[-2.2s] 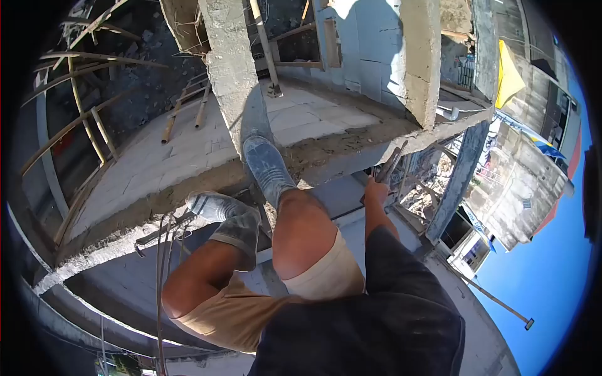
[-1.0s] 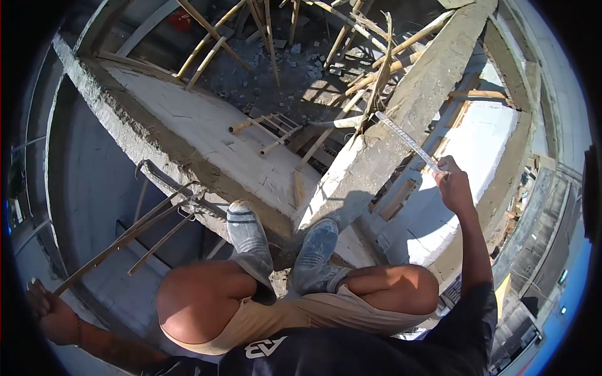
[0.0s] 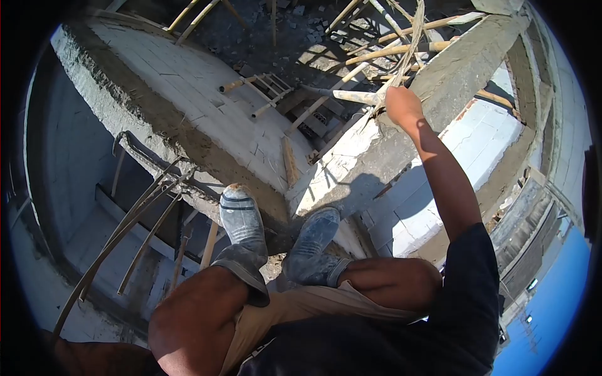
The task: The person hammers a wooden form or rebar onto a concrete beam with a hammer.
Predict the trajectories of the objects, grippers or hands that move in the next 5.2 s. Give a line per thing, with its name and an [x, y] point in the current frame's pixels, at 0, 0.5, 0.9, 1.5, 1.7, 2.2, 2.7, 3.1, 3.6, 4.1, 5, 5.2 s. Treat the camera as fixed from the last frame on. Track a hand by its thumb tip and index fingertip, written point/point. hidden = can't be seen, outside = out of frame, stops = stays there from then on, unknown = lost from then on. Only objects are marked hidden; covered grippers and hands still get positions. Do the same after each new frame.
blue rebar crowbar: hidden hidden [427, 120] hidden hidden hidden [394, 101] [397, 101] [401, 100] [397, 101] [390, 104] [398, 113]
large frayed plywood panel: [408, 55] [393, 50] [399, 49] [392, 43] [399, 42] [400, 50] [396, 55] [400, 60] [396, 59] [402, 47] [402, 55] [398, 50]
right hand: [393, 100]/[392, 101] [349, 70]/[350, 66] [448, 121]/[455, 120] [351, 64]/[353, 60] [378, 71]/[379, 65] [392, 83]/[393, 80] [411, 90]/[416, 82] [405, 85]/[404, 84] [424, 90]/[430, 84] [384, 67]/[382, 66] [407, 95]/[408, 95] [363, 68]/[363, 70]

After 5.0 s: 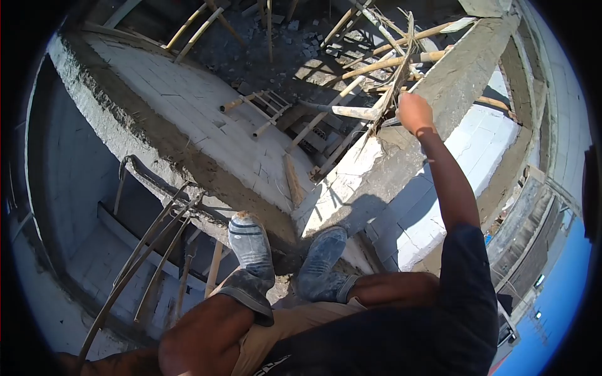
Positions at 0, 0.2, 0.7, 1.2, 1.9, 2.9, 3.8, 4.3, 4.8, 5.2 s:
blue rebar crowbar: [391, 122] [400, 131] [422, 157] [446, 190] [412, 197] [393, 223] [403, 203] [390, 204] [390, 221] [390, 225]
claw hammer: hidden hidden hidden hidden [357, 304] [434, 277] [495, 281] [506, 272] [465, 248] [455, 250]
large frayed plywood panel: [401, 70] [397, 66] [402, 70] [392, 86] stops
right hand: [408, 113]/[408, 112] [365, 88]/[364, 89] [392, 105]/[392, 103] [463, 227]/[465, 219] [362, 304]/[356, 309] [410, 291]/[405, 294] [466, 284]/[471, 267] [482, 269]/[480, 260] [452, 253]/[451, 248] [435, 252]/[436, 248]

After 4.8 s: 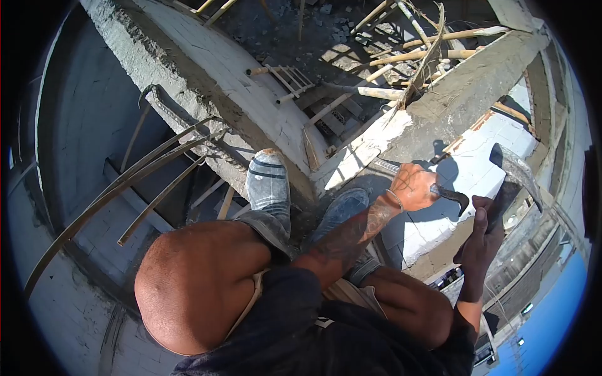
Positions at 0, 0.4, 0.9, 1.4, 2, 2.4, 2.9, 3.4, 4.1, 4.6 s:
blue rebar crowbar: [420, 182] [416, 191] [417, 159] [416, 179] [424, 183] [393, 178] [385, 201] [431, 181] [448, 157] [438, 155]
claw hammer: [499, 207] [477, 227] [452, 125] [472, 183] [488, 197] [431, 145] [436, 229] [487, 207] [499, 218] [491, 203]
small plywood piece: [334, 166] [334, 166] [334, 166] [334, 166] [334, 166] [347, 156] [341, 144] [322, 146] [320, 146] [293, 165]
left hand: [432, 193]/[431, 184] [432, 210]/[433, 202] [426, 164]/[422, 163] [426, 187]/[424, 179] [395, 181]/[384, 153] [353, 177]/[344, 169] [342, 169]/[335, 167] [332, 158]/[325, 150] [318, 135]/[317, 127] [292, 144]/[282, 138]
right hand: [488, 209]/[483, 208] [459, 225]/[459, 223] [436, 154]/[445, 158] [451, 189]/[456, 188] [460, 201]/[469, 205] [407, 171]/[424, 170] [413, 236]/[420, 243] [452, 207]/[460, 214] [478, 201]/[481, 209] [470, 189]/[476, 196]

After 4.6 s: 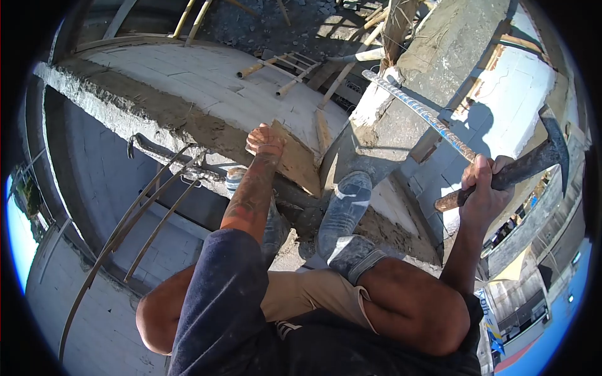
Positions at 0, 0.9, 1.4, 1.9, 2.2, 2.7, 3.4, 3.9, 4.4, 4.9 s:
blue rebar crowbar: [425, 117] [422, 105] [427, 130] [444, 143] [470, 138] [457, 132] [447, 98] [443, 92] [442, 76] [446, 93]
claw hammer: [513, 174] [510, 161] [505, 189] [526, 216] [545, 221] [544, 160] hidden [532, 177] hidden [521, 125]
small plywood piece: [296, 158] [288, 146] [322, 119] [266, 37] [307, 64] hidden hidden hidden hidden hidden
cement-stained plywood piece: [373, 99] [373, 99] [373, 99] [373, 99] [373, 99] [383, 87] [370, 97] stops
left hand: [282, 140]/[269, 137] [315, 164]/[280, 166] [319, 124]/[311, 131] [269, 41]/[264, 49] [314, 74]/[300, 70] [385, 104]/[379, 97] [474, 110]/[459, 102] [467, 100]/[455, 80] [455, 87]/[447, 77] [445, 91]/[443, 82]
right hand: [480, 157]/[491, 165] [481, 146]/[487, 159] [476, 175]/[487, 183] [499, 197]/[510, 207] [513, 197]/[526, 210] [501, 161]/[518, 176] unknown

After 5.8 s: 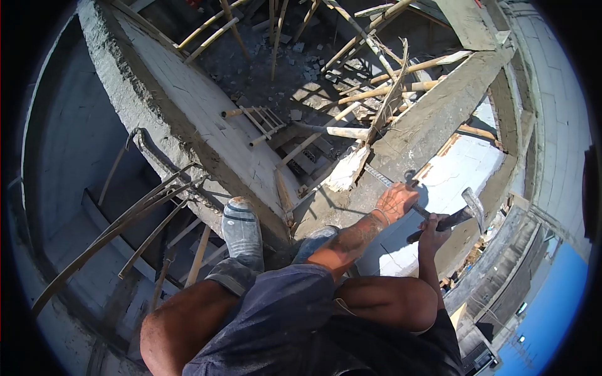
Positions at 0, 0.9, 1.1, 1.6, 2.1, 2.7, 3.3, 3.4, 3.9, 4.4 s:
blue rebar crowbar: [397, 191] [404, 166] [359, 152] [395, 176] [376, 168] [381, 155] [375, 163] [373, 171] [268, 123] [400, 174]
claw hammer: [451, 221] [439, 161] [357, 80] [458, 205] [415, 291] [410, 296] [395, 296] [389, 298] [365, 323] hidden
cement-stained plywood piece: [348, 168] [348, 168] [342, 167] [347, 166] [351, 160] [347, 154] [344, 152] [343, 153] [345, 158] [345, 158]
left hand: [408, 204]/[416, 196] [403, 166]/[393, 163] [373, 122]/[367, 122] [391, 165]/[386, 167] [381, 163]/[374, 164] [382, 153]/[380, 149] [375, 158]/[372, 159] [364, 157]/[362, 160] [284, 86]/[277, 101] [416, 159]/[410, 169]
right hand: [434, 212]/[434, 220] [413, 158]/[416, 165] [358, 100]/[368, 101] [446, 203]/[441, 214] [405, 289]/[402, 295] [396, 292]/[394, 298] [382, 293]/[380, 300] [376, 298]/[373, 304] [361, 317]/[353, 323] [354, 347]/[347, 335]

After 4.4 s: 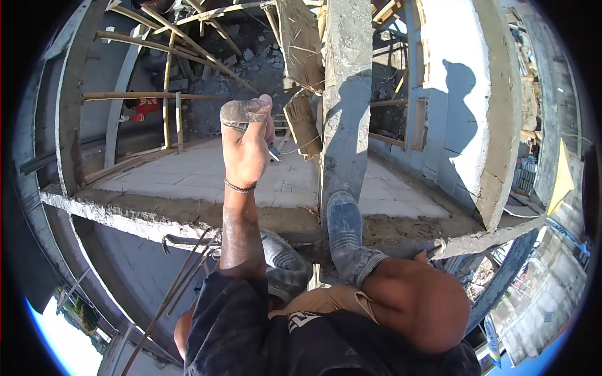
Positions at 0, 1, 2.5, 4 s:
blue rebar crowbar: [261, 136] [313, 162] [295, 166] [276, 80]
cement-stained plywood piece: [303, 124] [292, 133] [289, 135] [294, 124]
left hand: [265, 103]/[268, 120] [283, 140]/[280, 146] [271, 138]/[264, 148] [280, 124]/[277, 136]
right hand: [383, 326]/[378, 311] [315, 176]/[328, 185] [293, 180]/[302, 181] [281, 128]/[290, 137]

